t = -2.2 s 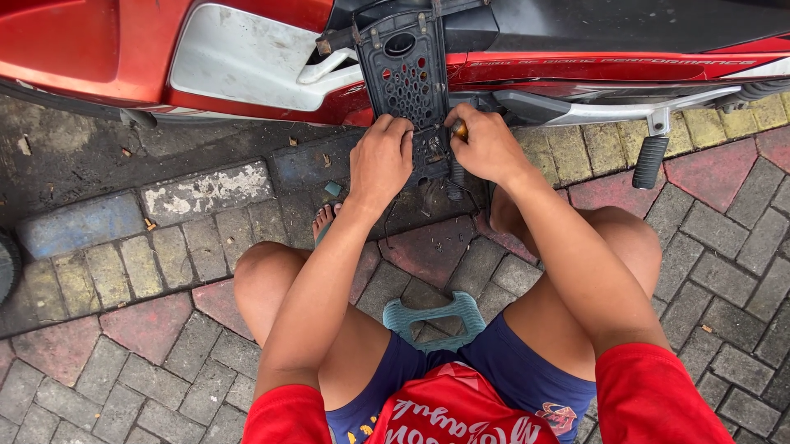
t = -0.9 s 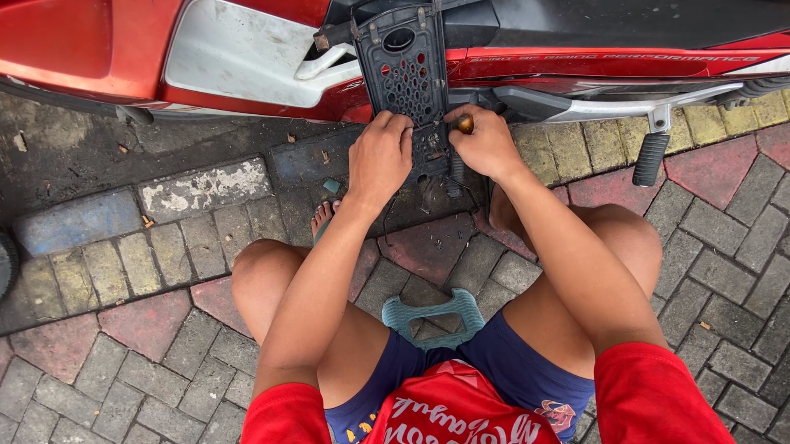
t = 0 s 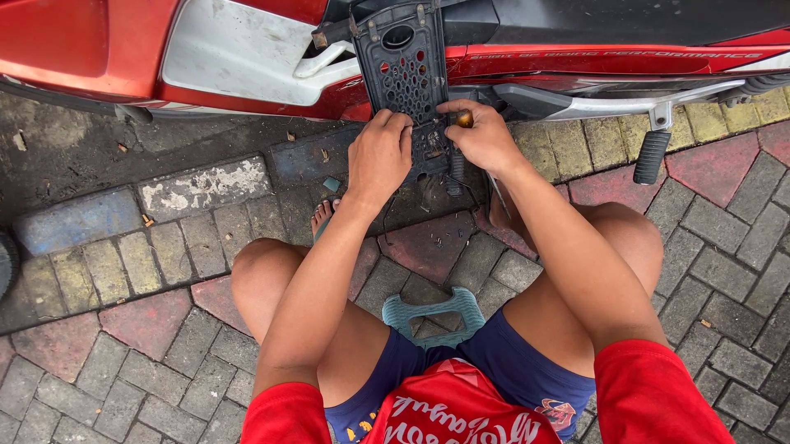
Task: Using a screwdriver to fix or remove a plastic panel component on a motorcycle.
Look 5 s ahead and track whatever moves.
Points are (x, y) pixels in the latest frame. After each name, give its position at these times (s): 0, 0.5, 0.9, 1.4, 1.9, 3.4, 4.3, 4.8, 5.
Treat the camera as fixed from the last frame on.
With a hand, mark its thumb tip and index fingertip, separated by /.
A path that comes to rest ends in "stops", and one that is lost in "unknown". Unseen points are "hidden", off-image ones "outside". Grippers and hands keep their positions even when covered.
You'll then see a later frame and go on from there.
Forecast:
amber-handled screwdriver: (467, 122) (463, 127) (460, 128) (458, 126) (450, 128) (457, 158) (454, 136) stops
left hand: (405, 129)/(410, 126) (406, 129)/(411, 126) (405, 129)/(411, 125) (407, 130)/(411, 127) (405, 131)/(410, 127) (436, 162)/(445, 132) (427, 151)/(428, 135) stops
right hand: (451, 134)/(441, 112) (454, 140)/(443, 129) (455, 141)/(444, 129) (441, 136)/(445, 125) (438, 133)/(444, 128) (453, 166)/(451, 155) (444, 136)/(444, 128) stops

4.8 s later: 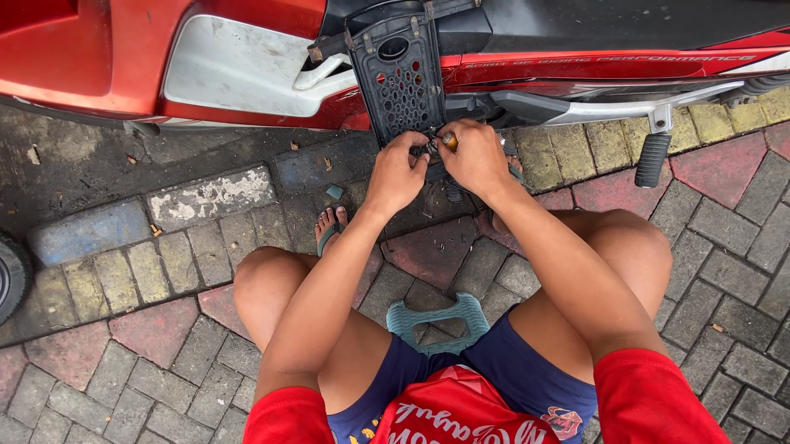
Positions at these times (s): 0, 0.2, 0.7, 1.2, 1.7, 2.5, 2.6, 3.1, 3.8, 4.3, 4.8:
amber-handled screwdriver: (449, 142) (449, 142) (448, 142) (446, 142) (444, 143) (445, 142) (445, 141) (449, 142) (517, 145) (518, 181) (516, 185)
right hand: (441, 142)/(441, 134) (440, 141)/(441, 135) (442, 143)/(443, 135) (440, 141)/(442, 137) (438, 143)/(443, 139) (438, 142)/(442, 138) (439, 142)/(442, 138) (442, 143)/(442, 135) (507, 151)/(520, 136) (529, 184)/(551, 162) (532, 197)/(555, 181)

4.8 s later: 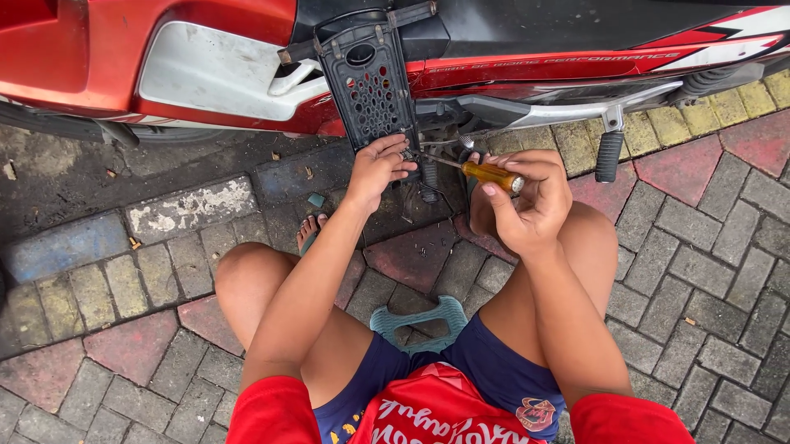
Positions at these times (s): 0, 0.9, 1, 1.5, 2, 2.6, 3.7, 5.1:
amber-handled screwdriver: (474, 170) (459, 169) (457, 173) (454, 179) (450, 182) (451, 203) (452, 194) (445, 213)
left hand: (398, 158)/(403, 137) (396, 158)/(401, 137) (395, 158)/(401, 137) (396, 156)/(401, 136) (395, 157)/(398, 139) (384, 189)/(386, 170) (425, 187)/(446, 167) (433, 188)/(436, 180)
right hand: (489, 180)/(508, 166) (468, 182)/(486, 168) (465, 188)/(484, 174) (459, 198)/(476, 182) (458, 199)/(455, 182) (456, 211)/(456, 192) (462, 223)/(424, 203) (449, 225)/(436, 207)

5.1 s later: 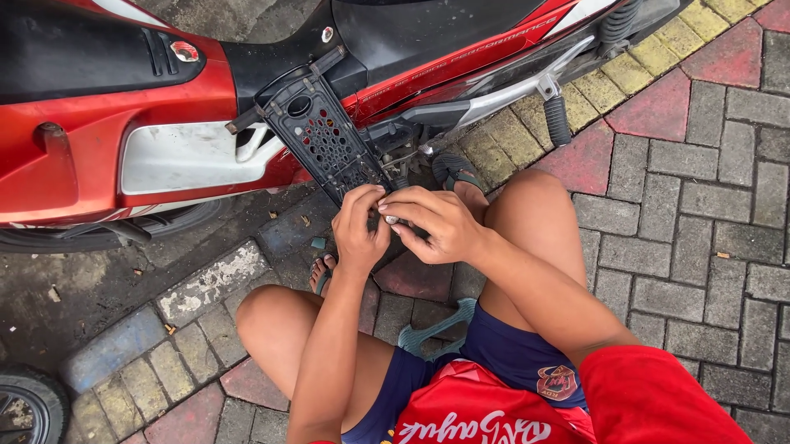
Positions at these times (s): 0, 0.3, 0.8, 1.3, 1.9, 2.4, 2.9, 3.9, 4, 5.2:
amber-handled screwdriver: (388, 213) (387, 209) (391, 215) (387, 198) (395, 190) (416, 180) (397, 183) (393, 187) stops
left hand: (386, 197)/(385, 189) (392, 201)/(384, 191) (390, 204)/(391, 192) (379, 195)/(381, 187) (379, 192)/(379, 182) (371, 194)/(368, 182) (371, 199)/(361, 184) (375, 198)/(365, 180) stops
right hand: (394, 222)/(377, 210) (385, 226)/(390, 208) (391, 222)/(383, 213) (390, 221)/(385, 215) (398, 208)/(398, 196) (428, 181)/(434, 168) (403, 188)/(407, 177) (398, 193)/(401, 182) (398, 193)/(401, 182) (401, 195)/(399, 189)

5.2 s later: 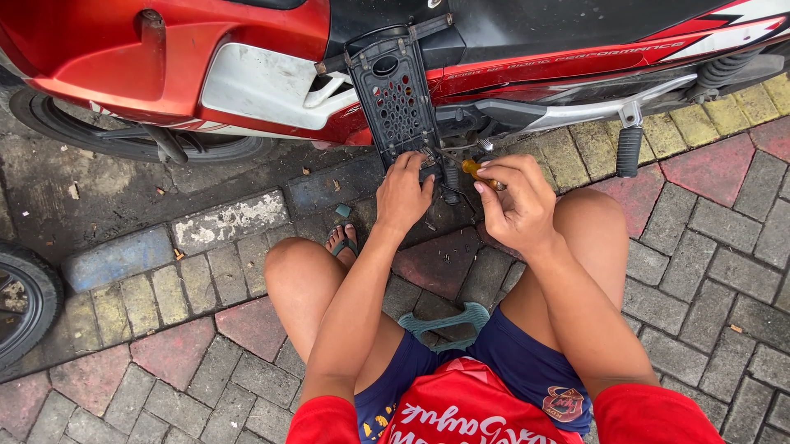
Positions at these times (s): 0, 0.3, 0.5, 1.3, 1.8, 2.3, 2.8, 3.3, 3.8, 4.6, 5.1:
amber-handled screwdriver: (470, 168) (470, 167) (470, 167) (459, 180) (456, 182) (458, 183) (464, 182) (462, 180) (462, 177) (466, 173) (467, 171)
left hand: (430, 177)/(424, 156) (430, 176)/(424, 157) (430, 176)/(425, 156) (438, 176)/(432, 152) (456, 176)/(458, 161) (457, 177)/(463, 165) (459, 180)/(466, 167) (458, 176)/(465, 163) (460, 174)/(466, 159) (464, 178)/(465, 159) (458, 174)/(459, 163)
right hand: (478, 178)/(478, 171) (478, 178)/(478, 171) (477, 178)/(477, 171) (457, 197)/(463, 184) (458, 197)/(452, 182) (456, 199)/(462, 173) (459, 200)/(474, 175) (462, 195)/(475, 175) (466, 196)/(470, 175) (470, 191)/(486, 174) (468, 187)/(488, 181)

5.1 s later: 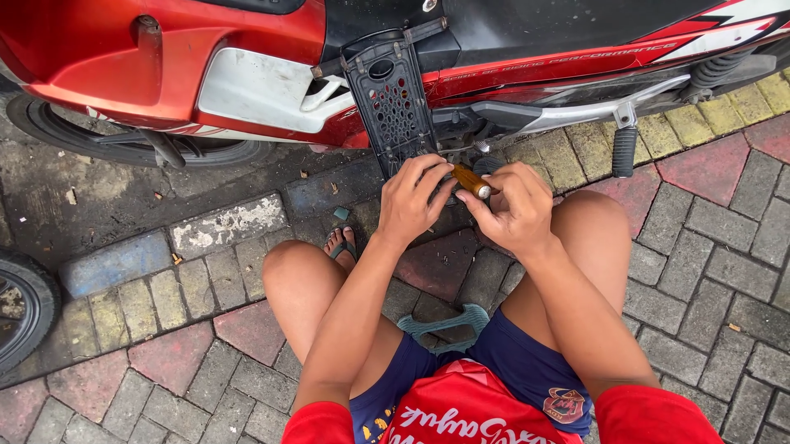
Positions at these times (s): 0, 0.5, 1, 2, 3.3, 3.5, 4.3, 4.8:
amber-handled screwdriver: (462, 174) (465, 183) (466, 187) stops
left hand: (454, 176)/(454, 165) (458, 181)/(461, 170) (463, 197)/(456, 179) (459, 196)/(464, 182) (459, 190)/(458, 171) (459, 195)/(462, 176) (462, 198)/(465, 177) (466, 200)/(463, 175)
right hand: (463, 189)/(483, 183) (456, 202)/(482, 186) (474, 208)/(500, 203) (452, 197)/(486, 218) (456, 206)/(476, 190) (455, 206)/(484, 199) (456, 208)/(490, 205) (456, 207)/(469, 188)

